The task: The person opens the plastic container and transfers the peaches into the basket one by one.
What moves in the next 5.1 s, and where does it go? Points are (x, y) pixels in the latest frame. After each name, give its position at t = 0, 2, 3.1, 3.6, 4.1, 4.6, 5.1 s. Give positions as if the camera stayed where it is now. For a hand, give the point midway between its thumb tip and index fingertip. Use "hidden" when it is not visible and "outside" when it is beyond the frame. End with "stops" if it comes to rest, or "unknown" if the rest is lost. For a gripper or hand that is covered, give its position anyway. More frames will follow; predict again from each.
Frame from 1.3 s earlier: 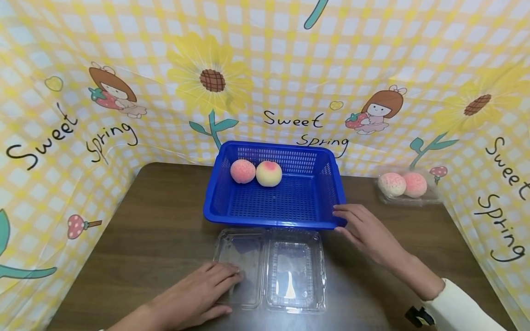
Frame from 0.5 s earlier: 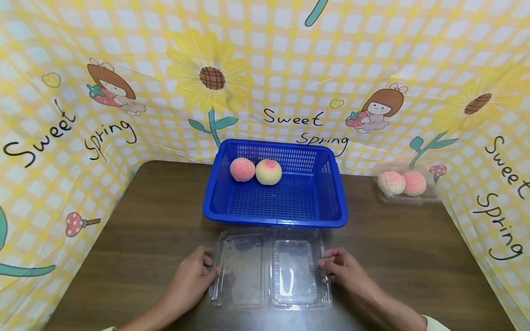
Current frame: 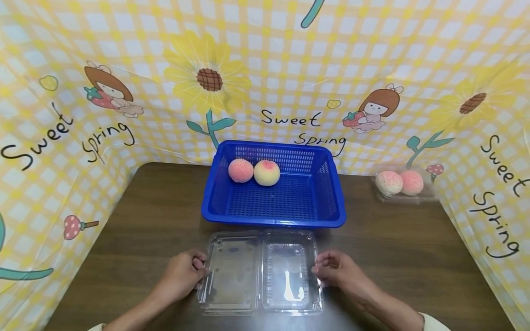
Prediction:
empty clear plastic clamshell container: (261, 272) (148, 256) (143, 255) stops
clear plastic peach box with hinged lid: (404, 186) (404, 186) (404, 186) (404, 186) (406, 187) (403, 188) (399, 195)
speckled pink and cream peach: (388, 183) (388, 183) (388, 183) (388, 183) (390, 183) (386, 183) (382, 192)
pink peach: (412, 183) (412, 183) (412, 183) (412, 183) (412, 183) (410, 185) (406, 193)
left hand: (200, 264) (114, 232) (202, 218) stops
right hand: (303, 265) (208, 253) (424, 188) unknown

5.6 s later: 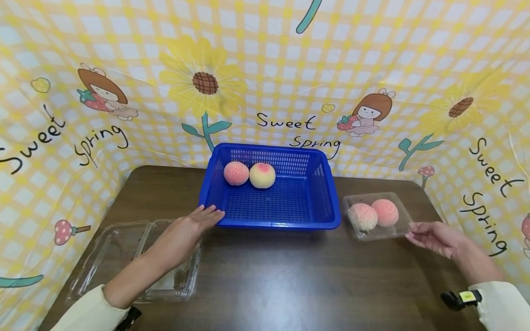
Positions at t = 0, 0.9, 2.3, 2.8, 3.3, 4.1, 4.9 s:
clear plastic peach box with hinged lid: (378, 216) (370, 247) (369, 249) (365, 264) (327, 270) (278, 265) (278, 265)
speckled pink and cream peach: (363, 217) (352, 247) (350, 249) (345, 261) (308, 267) (262, 263) (261, 263)
pink peach: (385, 213) (378, 243) (376, 246) (372, 260) (339, 267) (292, 261) (291, 260)
left hand: (202, 222) (210, 219) (330, 252) (322, 262) (280, 271) (232, 267) (239, 256)
right hand: (399, 226) (395, 260) (382, 240) (379, 252) (349, 262) (303, 257) (301, 256)

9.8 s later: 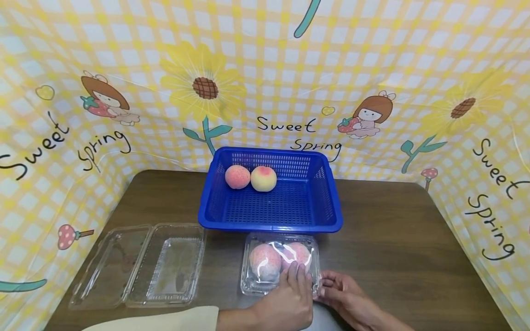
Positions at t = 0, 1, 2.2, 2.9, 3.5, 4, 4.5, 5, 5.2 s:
clear plastic peach box with hinged lid: (281, 265) (284, 265) (289, 281) (284, 273) (284, 272) (284, 272) (283, 272) (285, 273) (287, 276)
speckled pink and cream peach: (265, 262) (266, 263) (293, 296) (287, 289) (282, 283) (283, 283) (285, 282) (288, 282) (292, 288)
pink peach: (296, 257) (297, 255) (282, 262) (279, 255) (277, 255) (278, 254) (277, 252) (278, 253) (282, 257)
left hand: (299, 283) (291, 277) (287, 300) (292, 301) (292, 295) (293, 294) (298, 303) (298, 304) (304, 309)
right hand: (306, 283) (313, 275) (309, 286) (307, 297) (306, 295) (306, 295) (305, 295) (306, 299) (308, 303)

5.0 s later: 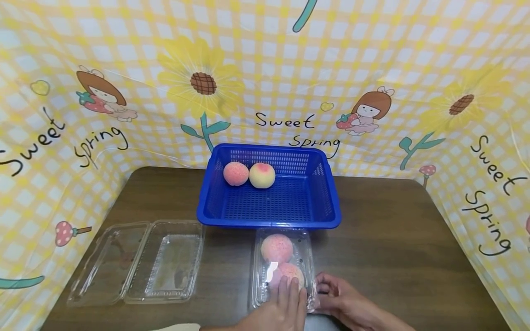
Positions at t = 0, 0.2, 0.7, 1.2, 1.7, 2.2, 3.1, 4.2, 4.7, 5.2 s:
clear plastic peach box with hinged lid: (283, 269) (285, 272) (289, 276) (277, 278) (269, 278) (268, 271) stops
speckled pink and cream peach: (287, 279) (290, 284) (297, 291) (299, 293) (299, 293) (298, 284) (297, 281) (294, 283) (302, 269) (304, 232)
pink peach: (277, 249) (280, 253) (285, 259) (287, 259) (287, 259) (288, 251) stops
left hand: (296, 300) (302, 305) (287, 314) (226, 318) (214, 326) (224, 323) (208, 221) (212, 216) (211, 216) (208, 217)
right hand: (304, 295) (306, 299) (314, 306) (317, 304) (319, 303) (317, 295) (303, 272) (287, 280) (295, 267) (295, 230)

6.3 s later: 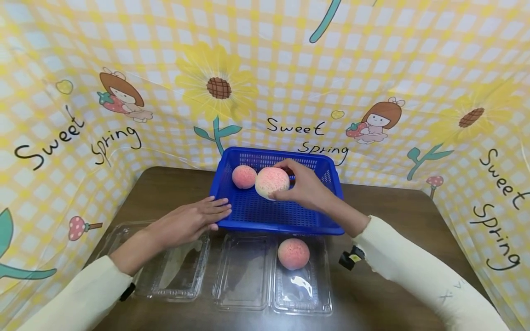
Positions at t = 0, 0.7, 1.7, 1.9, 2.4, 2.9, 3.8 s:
speckled pink and cream peach: (272, 183) (248, 182) (239, 193) stops
right hand: (263, 183) (240, 181) (229, 192) (229, 193) (230, 192) (233, 188) (289, 253)

